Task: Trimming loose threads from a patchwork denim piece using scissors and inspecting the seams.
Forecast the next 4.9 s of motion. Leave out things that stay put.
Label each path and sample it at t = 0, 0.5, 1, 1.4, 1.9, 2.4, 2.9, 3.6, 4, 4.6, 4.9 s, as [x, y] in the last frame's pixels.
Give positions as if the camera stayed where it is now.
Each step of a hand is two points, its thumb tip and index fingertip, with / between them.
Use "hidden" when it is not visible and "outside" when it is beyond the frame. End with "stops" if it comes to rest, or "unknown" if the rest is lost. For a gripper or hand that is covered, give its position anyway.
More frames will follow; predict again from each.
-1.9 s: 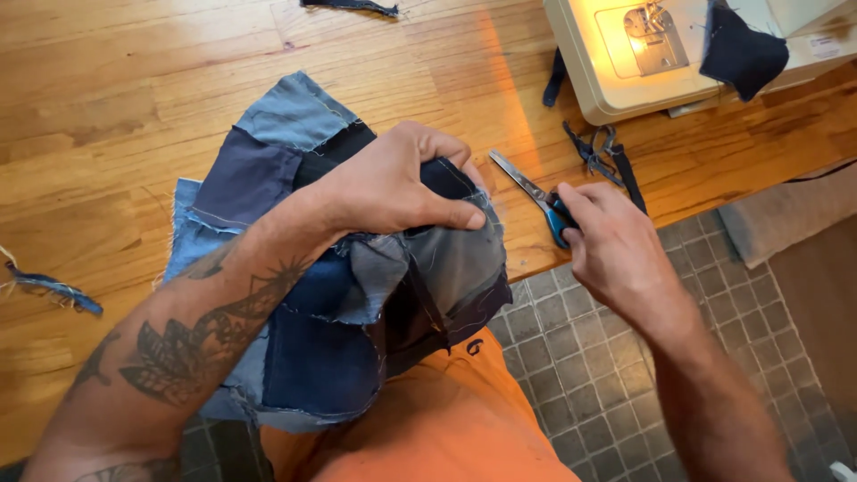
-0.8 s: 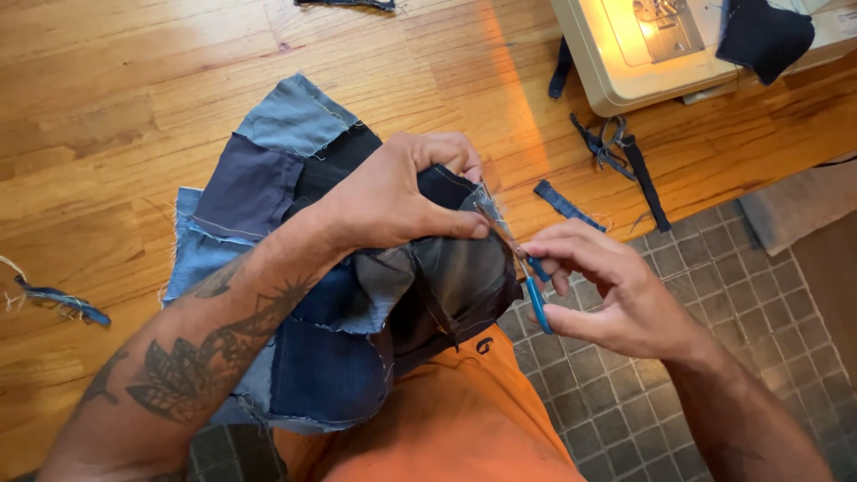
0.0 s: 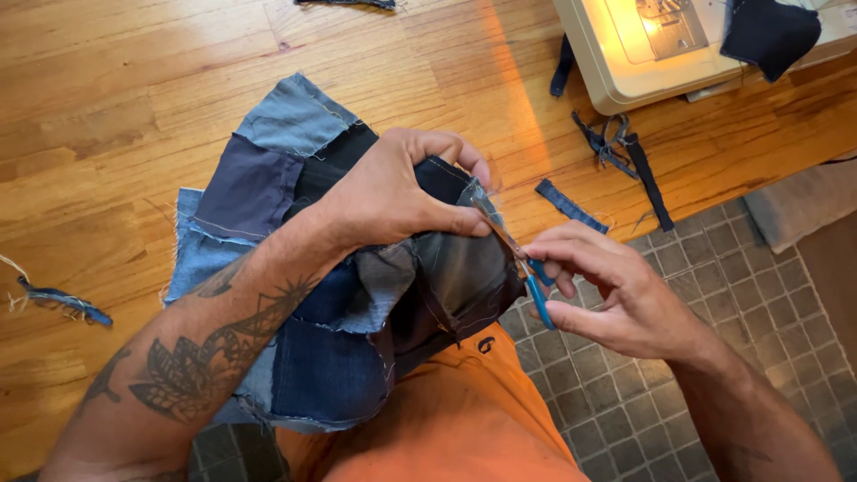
patchwork denim piece: [335, 268] [335, 267] [335, 268] [336, 271] [336, 273] [340, 263] [337, 266] [336, 271] [339, 271] [338, 260] [360, 261]
blue-handled scissors: [521, 258] [523, 257] [522, 255] [519, 255] [520, 249] [528, 249] [522, 237] [510, 231] [510, 229] [522, 239] [550, 237]
left hand: [496, 228]/[439, 198] [494, 220]/[437, 194] [487, 228]/[438, 202] [508, 242]/[491, 216] [505, 244]/[494, 219] [491, 205]/[409, 173] [489, 214]/[419, 187] [495, 227]/[475, 210] [500, 231]/[481, 209] [488, 200]/[420, 166] [431, 223]/[393, 182]
right hand: [541, 304]/[524, 252] [542, 298]/[526, 252] [544, 303]/[524, 249] [544, 304]/[523, 245] [549, 298]/[525, 243] [550, 300]/[532, 242] [547, 281]/[528, 232] [530, 283]/[513, 222] [534, 275]/[512, 223] [542, 299]/[502, 243] [563, 301]/[534, 236]

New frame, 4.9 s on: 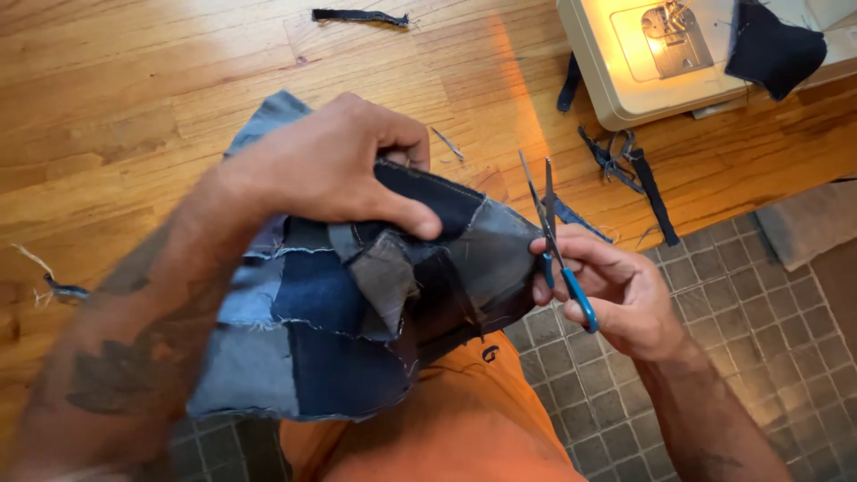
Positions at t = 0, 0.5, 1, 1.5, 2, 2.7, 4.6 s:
patchwork denim piece: [368, 268] [355, 275] [331, 280] [364, 292] [339, 424] [399, 297] hidden
blue-handled scissors: [554, 249] [575, 228] [595, 212] [608, 196] [599, 190] [588, 182] [494, 272]
left hand: [438, 234]/[402, 193] [303, 157]/[271, 171] [176, 214]/[153, 199] [161, 226]/[142, 219] outside [212, 238]/[233, 235] unknown
right hand: [566, 313]/[538, 248] [586, 296]/[580, 236] [594, 271]/[584, 220] [606, 251]/[602, 201] [670, 261]/[670, 190] [597, 215]/[589, 180] [486, 319]/[484, 270]

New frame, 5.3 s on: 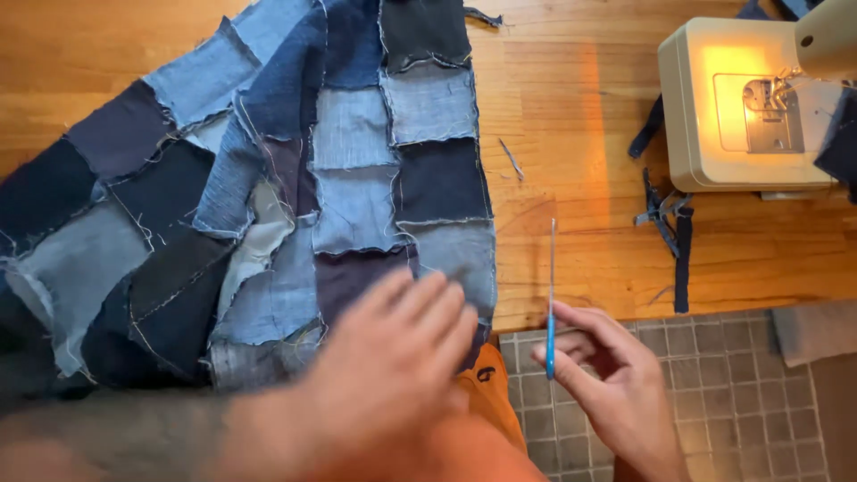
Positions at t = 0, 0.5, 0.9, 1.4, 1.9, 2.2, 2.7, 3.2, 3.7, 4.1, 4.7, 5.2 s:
patchwork denim piece: [288, 208] [286, 228] [269, 198] [282, 212] [252, 189] [243, 185] [261, 185] [259, 189] [244, 189] [247, 199] [249, 192] [241, 193]
blue-handled scissors: [552, 308] [618, 222] [611, 204] [619, 209] stops
left hand: [461, 384]/[467, 305] [449, 382]/[471, 359] [402, 290]/[384, 239] [79, 166]/[51, 164] [30, 15]/[25, 10] [399, 183]/[419, 171] [449, 192]/[456, 190] [463, 178]/[471, 179] [428, 185]/[431, 187] [450, 171]/[454, 174] [432, 169]/[449, 176] [407, 172]/[449, 151]
right hand: [539, 352]/[553, 305] [645, 270]/[638, 248] [589, 239]/[598, 218] [496, 252]/[511, 261] [506, 249]/[530, 233] [438, 246]/[453, 247] [471, 246]/[473, 252] [459, 250]/[480, 245] [446, 260]/[440, 246] [469, 257]/[476, 252] [449, 295]/[453, 262] [444, 273]/[471, 267]

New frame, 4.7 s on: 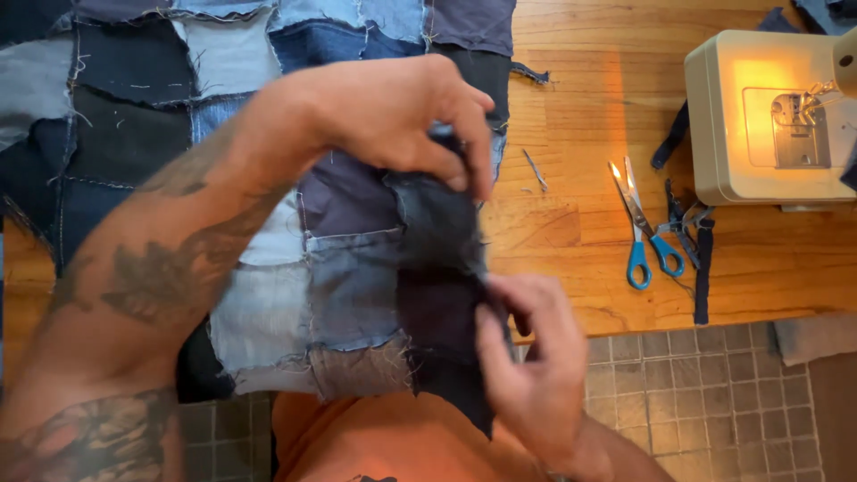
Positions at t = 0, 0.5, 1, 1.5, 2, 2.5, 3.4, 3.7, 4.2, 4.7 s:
patchwork denim piece: [281, 208] [267, 205] [304, 177] [283, 177] stops
blue-handled scissors: [643, 228] [643, 228] [643, 228] [643, 228] [643, 228] [635, 223] [614, 198] stops
dark denim square scrap: outside outside outside [704, 185] [739, 244] [691, 219] [583, 3] stops
purple thread snips: [678, 225] [678, 225] [678, 225] [678, 225] [678, 225] [583, 220] [545, 240] [545, 240] [545, 240] hidden
left hand: [469, 190]/[486, 197] [438, 189]/[480, 169] [492, 135]/[497, 137] [574, 185]/[574, 175] [592, 184]/[602, 168] [616, 326]/[643, 272] [381, 64]/[385, 53] [369, 58]/[366, 49] [380, 63]/[375, 54] [435, 100]/[460, 77]
right hand: [482, 313]/[486, 280] [472, 289]/[498, 282] outside [713, 198]/[715, 188] [719, 237]/[733, 228] [676, 242]/[679, 224] [554, 102]/[541, 87] [584, 97]/[571, 122] [600, 97]/[595, 119] [537, 225]/[559, 244]

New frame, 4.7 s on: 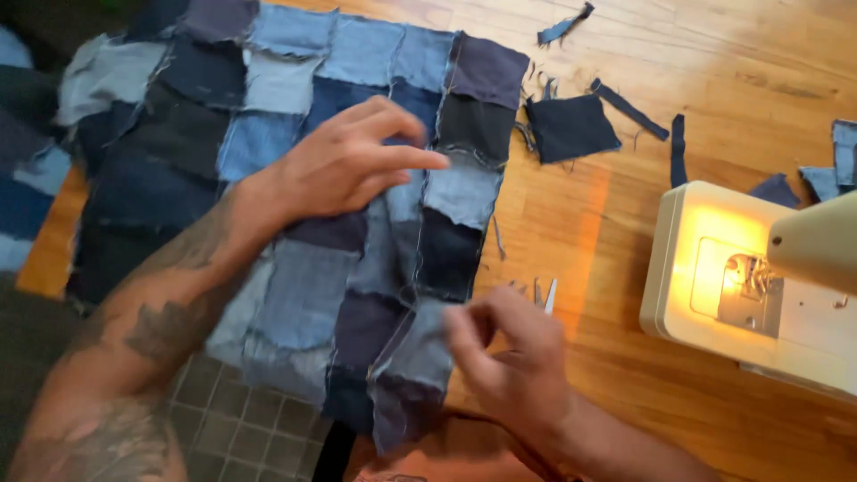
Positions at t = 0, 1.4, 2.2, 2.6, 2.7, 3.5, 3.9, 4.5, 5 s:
patchwork denim piece: [288, 201] [342, 245] [342, 246] [364, 254] [366, 250] [346, 248] [330, 257] [332, 251] [339, 244]
left hand: [413, 179]/[439, 168] [522, 214]/[514, 230] [504, 222]/[531, 232] [574, 233]/[575, 237] [585, 238]/[586, 243] [569, 353]/[539, 348] [516, 356]/[511, 348] [557, 327]/[542, 326] [554, 333]/[567, 313]
right hand: [450, 313]/[466, 336] [581, 409]/[575, 401] [565, 415]/[571, 399] [600, 385]/[596, 374] [597, 383]/[589, 372] [556, 398]/[570, 403] [541, 384]/[530, 375] [550, 368]/[543, 369] [574, 343]/[583, 336]

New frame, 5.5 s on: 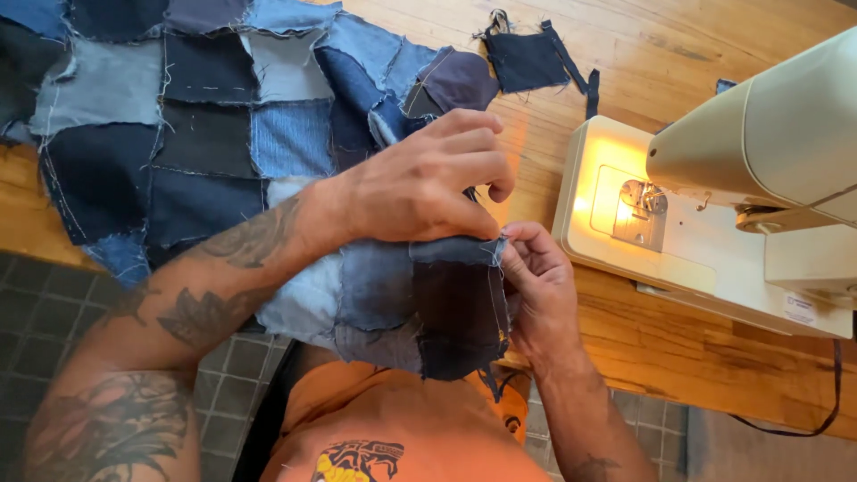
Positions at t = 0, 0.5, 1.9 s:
left hand: [503, 215]/[492, 234] [509, 221]/[495, 234] [475, 236]/[500, 190]

